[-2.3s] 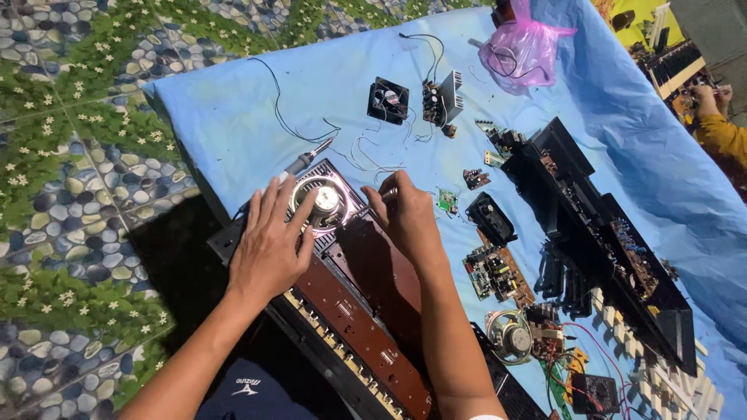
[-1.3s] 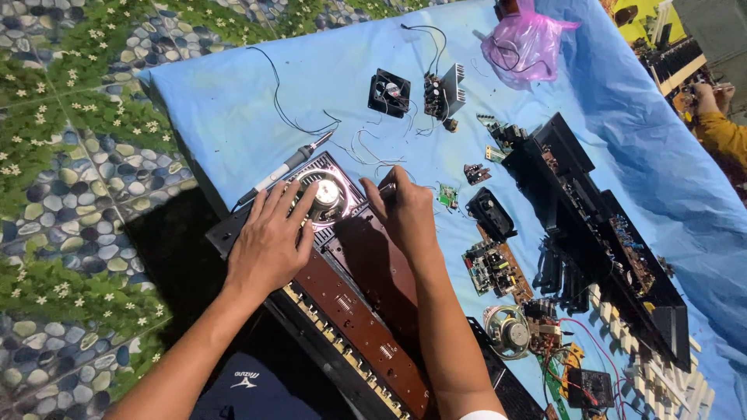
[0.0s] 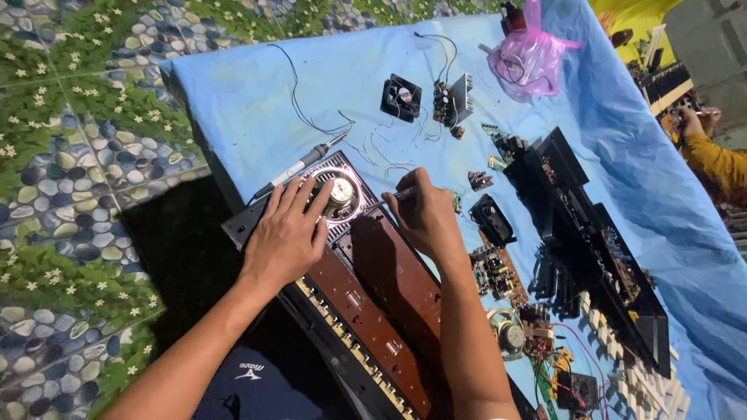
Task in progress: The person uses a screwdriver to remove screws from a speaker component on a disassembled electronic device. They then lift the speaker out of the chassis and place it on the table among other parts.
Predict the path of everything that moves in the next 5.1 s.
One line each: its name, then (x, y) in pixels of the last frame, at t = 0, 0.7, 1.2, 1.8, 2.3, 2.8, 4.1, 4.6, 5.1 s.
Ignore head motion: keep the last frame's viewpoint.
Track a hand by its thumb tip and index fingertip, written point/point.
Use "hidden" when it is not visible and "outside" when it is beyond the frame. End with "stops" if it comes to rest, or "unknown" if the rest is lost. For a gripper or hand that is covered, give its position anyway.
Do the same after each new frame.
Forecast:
small screwdriver: (394, 197) (394, 198) (393, 197) (391, 197) (389, 195) (377, 196) (380, 196) stops
right hand: (384, 197)/(403, 187) (382, 192)/(401, 188) (383, 192)/(401, 188) (381, 189)/(400, 188) (379, 193)/(397, 184) (383, 188)/(394, 179) (387, 192)/(389, 175) (386, 199)/(385, 177) (388, 192)/(395, 176)

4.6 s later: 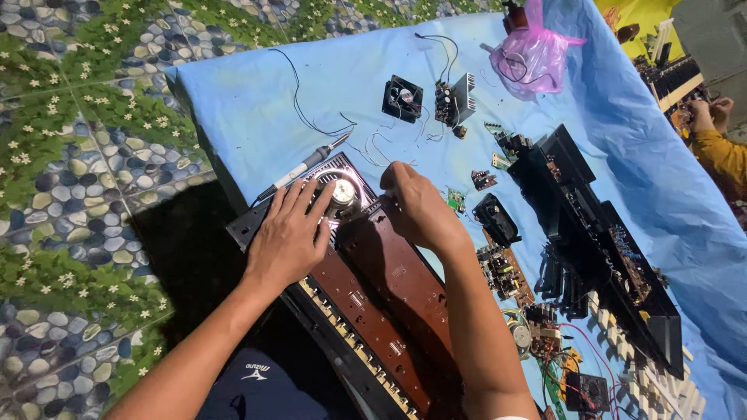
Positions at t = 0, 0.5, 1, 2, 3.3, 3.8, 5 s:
small screwdriver: (383, 199) (385, 197) (384, 199) (384, 199) (415, 187) (374, 206) (415, 196)
right hand: (388, 202)/(386, 181) (390, 195)/(396, 180) (385, 204)/(387, 179) (386, 205)/(388, 180) (407, 178)/(406, 177) (370, 215)/(374, 209) (404, 202)/(413, 199)

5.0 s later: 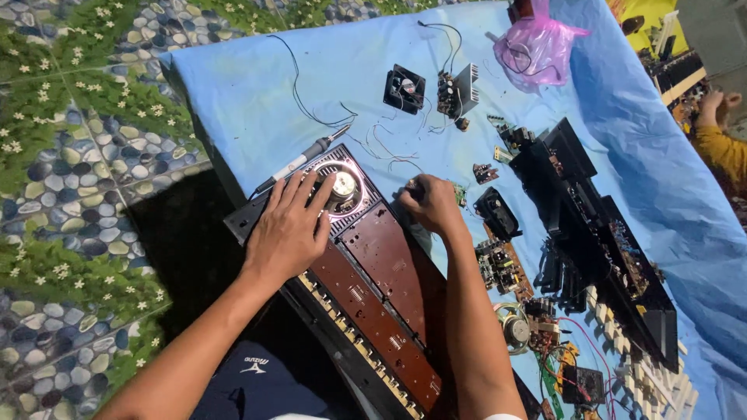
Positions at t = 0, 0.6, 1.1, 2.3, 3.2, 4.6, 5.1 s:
small screwdriver: (416, 189) (433, 174) (414, 169) (371, 146) (360, 141) stops
left hand: (323, 212)/(333, 174) (323, 211)/(333, 172) (325, 210)/(341, 173) (325, 215)/(343, 186) stops
right hand: (405, 195)/(413, 192) (422, 176)/(419, 168) (419, 160)/(413, 155) (374, 134)/(374, 130) (359, 126)/(376, 126) (364, 140)/(376, 122) (374, 139)/(380, 123)

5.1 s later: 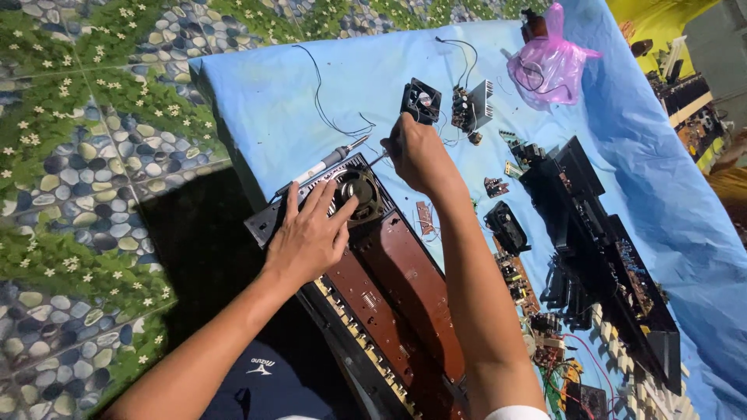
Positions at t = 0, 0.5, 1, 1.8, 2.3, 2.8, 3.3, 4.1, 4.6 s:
small screwdriver: (384, 154) (387, 151) (388, 148) (395, 130) (396, 131) (397, 134) (399, 137) stops
left hand: (341, 223)/(357, 196) (341, 221)/(354, 198) (349, 216)/(360, 196) (353, 213)/(364, 186) (357, 212)/(367, 186) (354, 213)/(363, 186) (353, 208)/(363, 180) (355, 208)/(367, 179) (355, 209)/(373, 175)
right hand: (393, 153)/(399, 138) (385, 151)/(393, 137) (394, 147)/(401, 127) (397, 124)/(418, 124) (409, 130)/(419, 121) (405, 129)/(415, 125) (407, 140)/(416, 122) (406, 135)/(420, 120) (398, 127)/(422, 124)

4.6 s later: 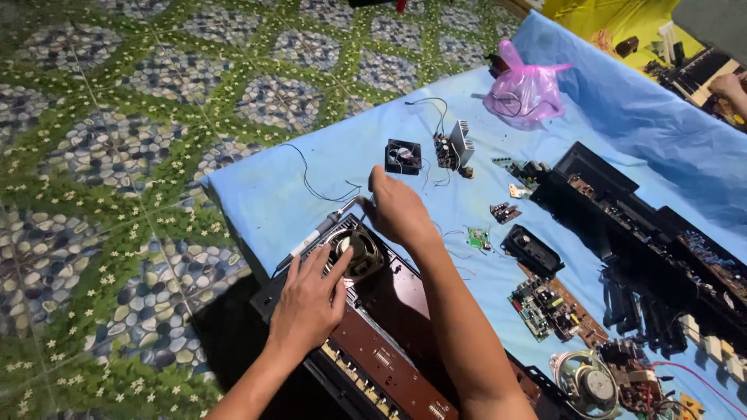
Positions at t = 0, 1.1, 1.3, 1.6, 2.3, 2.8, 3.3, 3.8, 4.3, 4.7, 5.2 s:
small screwdriver: (368, 208) (377, 200) (375, 204) (371, 209) (363, 220) (394, 208) (424, 196) hidden hidden hidden (385, 186)
left hand: (341, 285)/(347, 249) (340, 280)/(352, 247) (339, 279)/(352, 246) (338, 280)/(351, 248) (338, 285)/(347, 247) (339, 284)/(349, 245) (338, 285)/(348, 246) (338, 278)/(351, 247) (337, 279)/(349, 246) (335, 280)/(347, 249) (328, 272)/(313, 236)
right hand: (361, 200)/(379, 190) (376, 201)/(375, 177) (368, 224)/(366, 216) (375, 227)/(370, 218) (368, 229)/(366, 221) (361, 232)/(364, 222) (417, 216)/(426, 207) (416, 233)/(425, 227) (408, 240)/(413, 233) (404, 224)/(410, 225) (376, 176)/(379, 178)

